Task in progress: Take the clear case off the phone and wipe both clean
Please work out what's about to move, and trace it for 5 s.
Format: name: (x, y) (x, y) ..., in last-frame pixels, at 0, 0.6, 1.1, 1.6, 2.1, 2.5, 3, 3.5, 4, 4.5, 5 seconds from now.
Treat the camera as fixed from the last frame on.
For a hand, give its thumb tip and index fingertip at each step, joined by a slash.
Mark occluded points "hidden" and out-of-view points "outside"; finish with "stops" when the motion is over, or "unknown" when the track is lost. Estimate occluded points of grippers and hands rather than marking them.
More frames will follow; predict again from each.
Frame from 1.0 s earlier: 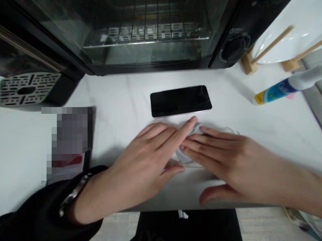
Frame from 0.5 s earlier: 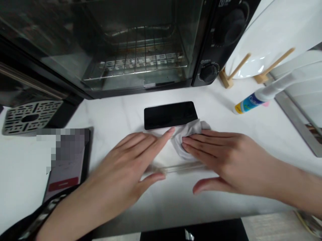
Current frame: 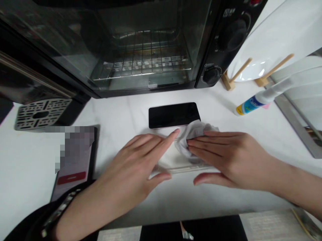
clear phone case: (180, 154) (189, 152) (193, 161) (190, 155) (189, 152) (188, 164) (185, 148) (181, 149) (186, 138) (184, 145) (181, 148)
light gray cleaning cloth: (196, 139) (180, 150) (178, 163) (174, 161) (175, 154) (181, 168) (180, 152) (181, 156) (172, 142) (183, 154) (164, 155)
left hand: (165, 169)/(174, 130) (175, 173)/(180, 132) (179, 182)/(188, 141) (178, 178)/(186, 137) (171, 169)/(180, 130) (174, 178)/(191, 139) (168, 160)/(175, 129) (175, 155)/(166, 161) (178, 163)/(168, 147) (177, 153)/(174, 158) (164, 152)/(163, 165)
right hand: (194, 176)/(190, 149) (191, 202)/(174, 155) (194, 218)/(173, 166) (192, 213)/(170, 165) (198, 214)/(173, 162) (197, 226)/(170, 177) (196, 167)/(178, 157) (198, 166)/(182, 150) (190, 162)/(173, 154) (197, 174)/(186, 168) (166, 163)/(176, 150)

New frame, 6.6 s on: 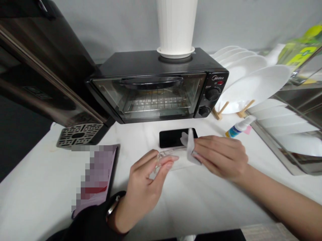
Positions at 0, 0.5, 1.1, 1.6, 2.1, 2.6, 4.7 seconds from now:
clear phone case: (179, 159) (176, 164) (176, 159) (170, 157) (176, 167) (171, 167) (179, 150)
light gray cleaning cloth: (191, 145) (165, 172) (185, 151) (185, 150) (167, 177) (174, 167) (168, 183)
left hand: (168, 161)/(175, 163) (170, 171)/(168, 180) (161, 161)/(166, 168) (157, 163)/(164, 165) (169, 172)/(171, 186) (161, 170)/(169, 178) unknown
right hand: (194, 155)/(188, 151) (184, 173)/(173, 155) (198, 151)/(190, 143) (198, 150)/(189, 138) (195, 167)/(177, 156) (197, 162)/(180, 149) (178, 209)/(181, 143)

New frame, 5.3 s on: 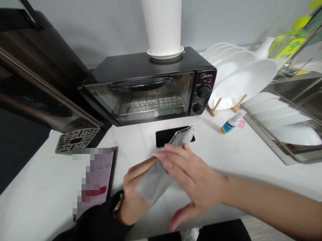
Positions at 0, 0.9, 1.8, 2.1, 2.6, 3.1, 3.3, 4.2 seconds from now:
clear phone case: (171, 146) (171, 146) (171, 146) (171, 147) (172, 147) (168, 167) (184, 151) (171, 152)
light gray cleaning cloth: (156, 179) (160, 177) (173, 148) (176, 136) (168, 164) (167, 180) (197, 148) (190, 138)
left hand: (161, 168)/(168, 166) (160, 164)/(167, 169) (161, 164)/(170, 164) (161, 163)/(171, 157) (163, 164)/(169, 171) (164, 173)/(153, 169) (176, 165)/(173, 152) (165, 152)/(164, 140)
right hand: (173, 204)/(172, 140) (170, 193)/(168, 140) (169, 187)/(173, 133) (170, 182)/(175, 129) (170, 194)/(168, 141) (188, 178)/(174, 170) (199, 152)/(191, 147) (189, 123)/(187, 133)

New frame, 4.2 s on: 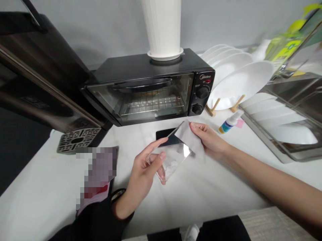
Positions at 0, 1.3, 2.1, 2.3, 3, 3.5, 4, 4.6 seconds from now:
light gray cleaning cloth: (190, 138) (193, 136) (193, 138) (193, 139) (190, 130) (184, 136) (190, 137) (190, 132)
right hand: (189, 124)/(187, 134) (190, 123)/(184, 131) (190, 123)/(187, 129) (188, 122)/(188, 131) (192, 122)/(189, 116) (190, 125)/(186, 132) (189, 122)/(186, 130) (191, 127)/(187, 129)

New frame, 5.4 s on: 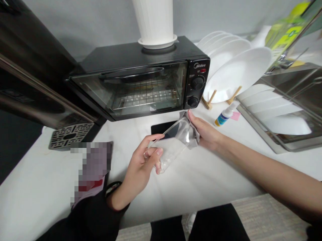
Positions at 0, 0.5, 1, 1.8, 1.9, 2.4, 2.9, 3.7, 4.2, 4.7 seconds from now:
clear phone case: (170, 143) (170, 142) (166, 141) (167, 147) (167, 148) (164, 138) (166, 140) (166, 140) (162, 141) (163, 141)
light gray cleaning cloth: (186, 130) (189, 125) (185, 117) (189, 129) (188, 130) (186, 127) (186, 127) (180, 124) (180, 125) (185, 124)
left hand: (163, 147)/(162, 138) (162, 147)/(160, 137) (161, 146)/(158, 136) (159, 148)/(159, 140) (159, 148)/(159, 139) (157, 143)/(153, 135) (159, 147)/(157, 138) stops
right hand: (184, 112)/(182, 125) (183, 117)/(185, 126) (187, 113)/(190, 118) (183, 125)/(185, 126) (184, 124)/(185, 125) (184, 123)/(191, 131) (184, 118)/(185, 126) (178, 122)/(193, 132) (175, 131)/(190, 135) (178, 126)/(184, 131)

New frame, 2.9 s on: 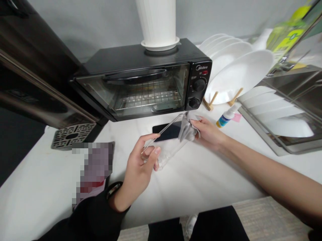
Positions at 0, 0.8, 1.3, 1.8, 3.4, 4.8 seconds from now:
light gray cleaning cloth: (187, 129) (181, 124) (182, 126) (186, 125) (161, 163) (155, 152)
left hand: (161, 148)/(158, 139) (162, 146)/(157, 138) (160, 146)/(155, 138) (161, 148)/(156, 139) (168, 155)/(166, 162) (166, 156)/(168, 160)
right hand: (185, 119)/(187, 127) (180, 123)/(194, 133) (176, 132)/(192, 136) (180, 127)/(185, 132) (166, 181)/(152, 151) (164, 188)/(156, 145)

